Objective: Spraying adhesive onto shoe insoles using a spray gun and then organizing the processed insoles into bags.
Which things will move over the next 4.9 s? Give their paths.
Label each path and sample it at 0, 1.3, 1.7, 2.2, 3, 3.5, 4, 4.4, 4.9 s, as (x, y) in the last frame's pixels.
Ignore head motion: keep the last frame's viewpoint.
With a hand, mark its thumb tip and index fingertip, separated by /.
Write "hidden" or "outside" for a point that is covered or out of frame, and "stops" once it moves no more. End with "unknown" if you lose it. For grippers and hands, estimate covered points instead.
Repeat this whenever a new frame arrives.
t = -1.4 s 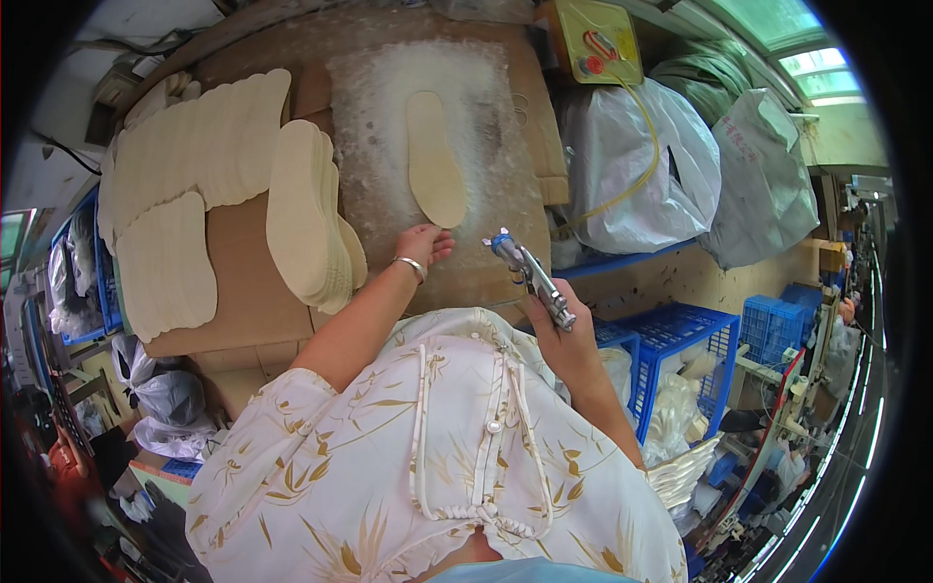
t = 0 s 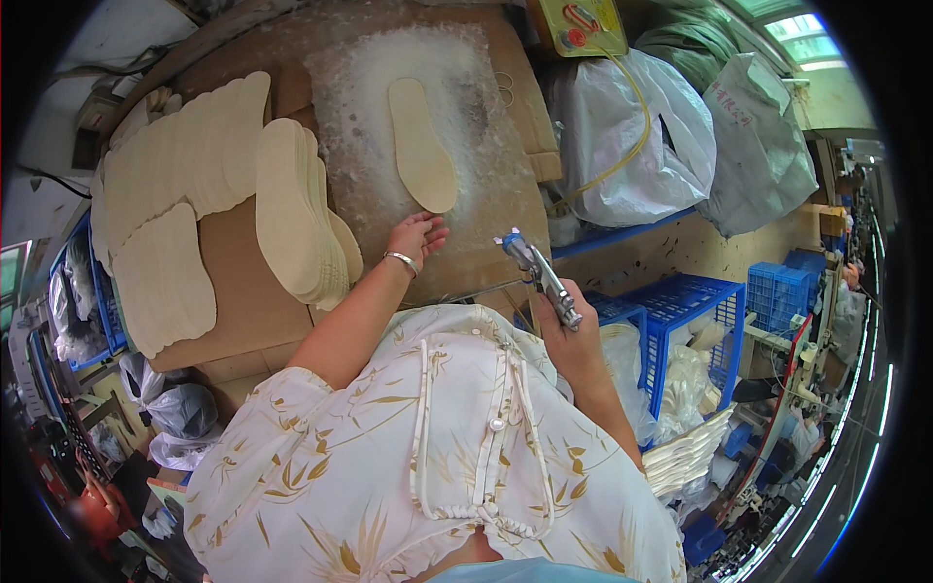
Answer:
metal spray gun with blue nozzle: hidden (545, 289) (539, 270) (522, 235) (570, 209) (531, 200) (501, 210) (524, 172) (543, 147)
beige insole: (420, 147) (420, 147) (420, 147) (420, 147) (418, 145) (218, 166) (211, 257) (195, 266) (195, 266)
left hand: (430, 223)/(433, 214) (426, 241)/(430, 216) (431, 232)/(430, 216) (430, 229)/(431, 218) (418, 196)/(416, 194) (208, 262)/(201, 247) (209, 316)/(206, 307) (193, 296)/(194, 292) (533, 247)/(538, 239)

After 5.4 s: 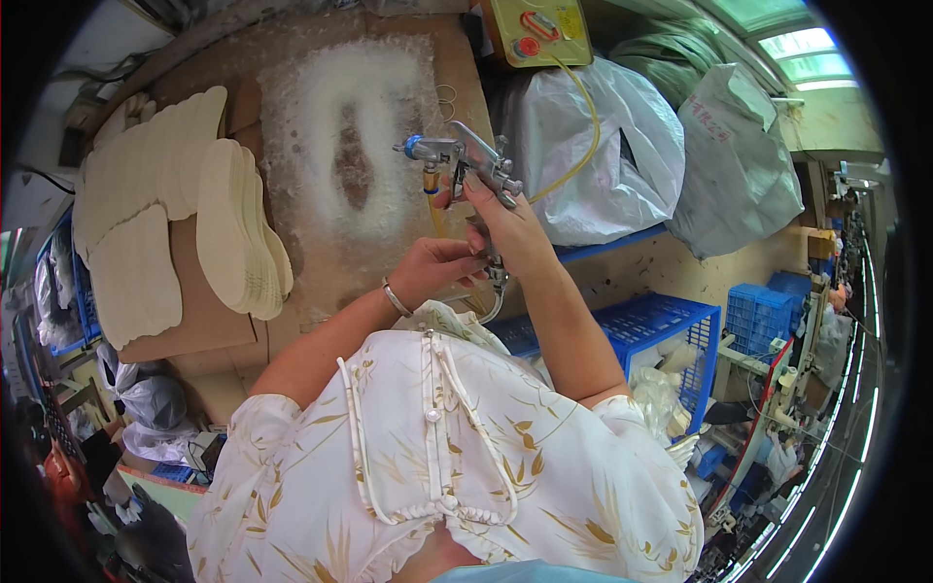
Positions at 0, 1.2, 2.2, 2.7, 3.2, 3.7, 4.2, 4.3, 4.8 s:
metal spray gun with blue nozzle: (471, 159) (473, 202) (493, 256) (399, 185) (412, 173) (409, 170) (407, 185) stops
beige insole: (220, 222) (224, 221) (358, 150) stops
left hand: (479, 263)/(487, 261) (228, 255)/(202, 243) (355, 193)/(353, 195) (366, 206)/(371, 209) stops
right hand: (471, 176)/(452, 196) (463, 234)/(460, 222) (476, 283)/(473, 275) (389, 209)/(406, 204) (401, 195)/(418, 200) (397, 192)/(415, 198) (397, 207)/(412, 205) (401, 201)/(415, 203) (396, 199)/(413, 201)

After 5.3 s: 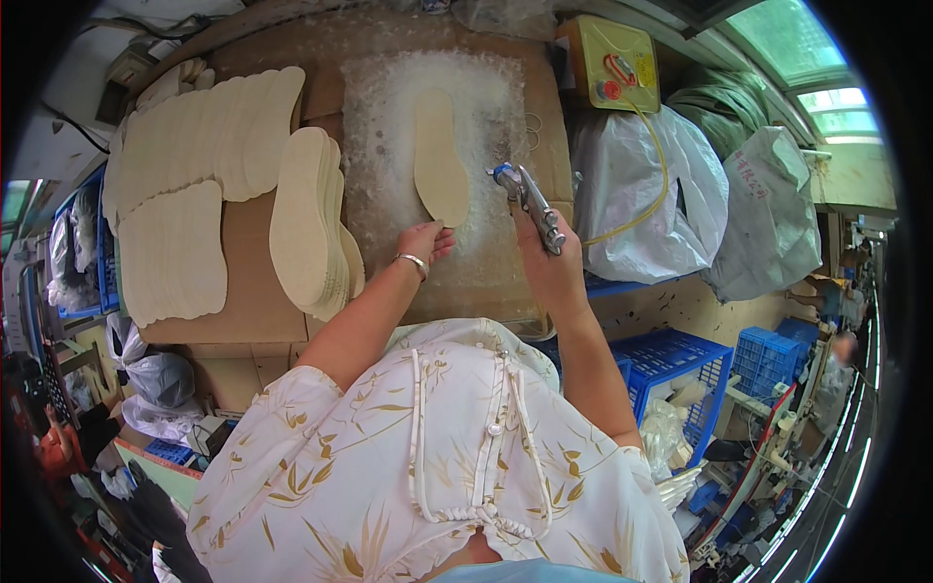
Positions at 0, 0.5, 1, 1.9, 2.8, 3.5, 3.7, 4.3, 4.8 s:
metal spray gun with blue nozzle: (531, 203) (512, 216) (522, 232) (521, 262) (528, 280) (523, 294) (534, 290) (537, 280) (524, 274)
right hand: (518, 219)/(526, 227) (505, 234)/(514, 239) (513, 249)/(522, 253) (514, 283)/(524, 280) (521, 301)/(532, 297) (519, 314)/(529, 311) (524, 312)/(534, 310) (529, 302)/(537, 300) (519, 296)/(528, 291)

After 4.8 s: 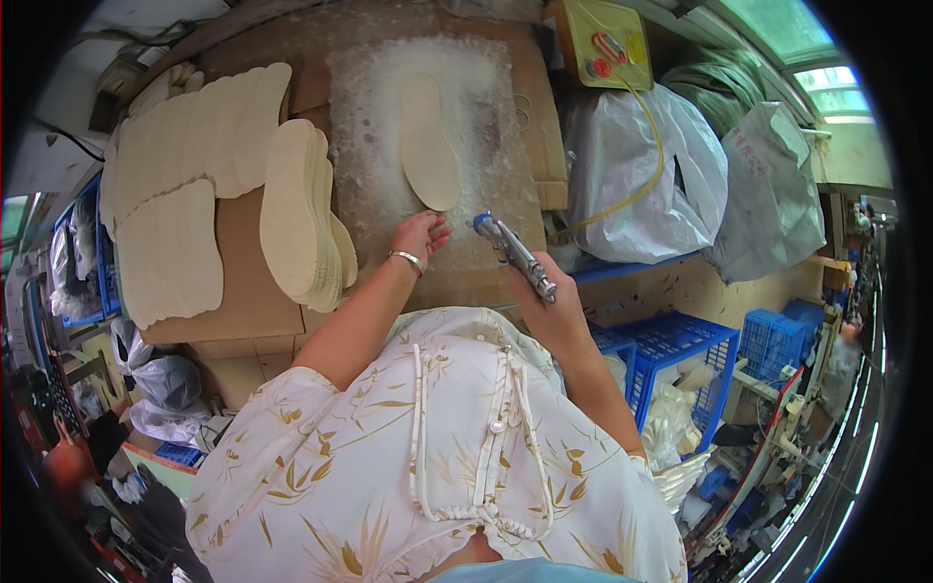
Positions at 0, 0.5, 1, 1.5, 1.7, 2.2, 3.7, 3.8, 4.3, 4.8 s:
metal spray gun with blue nozzle: (515, 252) (540, 245) (547, 249) (496, 243) (489, 245) (495, 247) (531, 217) (532, 195) (530, 191) (535, 201)
beige insole: (427, 144) (428, 138) (355, 114) (213, 237) (218, 241) (209, 244) stops
beige insole: (287, 208) (287, 208) (287, 208) (287, 208) (287, 208) (287, 208) (424, 147) stops
left hand: (432, 216)/(434, 212) (422, 195)/(427, 196) (323, 165)/(324, 157) (202, 291)/(201, 283) (208, 297)/(210, 292) (266, 245)/(243, 236) (422, 198)/(422, 201) (423, 203)/(424, 206) stops
right hand: (510, 275)/(520, 270) (532, 271)/(534, 259) (545, 270)/(537, 274) (495, 258)/(494, 264) (489, 262)/(489, 270) (494, 265)/(493, 271) (528, 241)/(532, 232) (523, 222)/(526, 215) (522, 212)/(528, 210) (526, 226)/(533, 222)

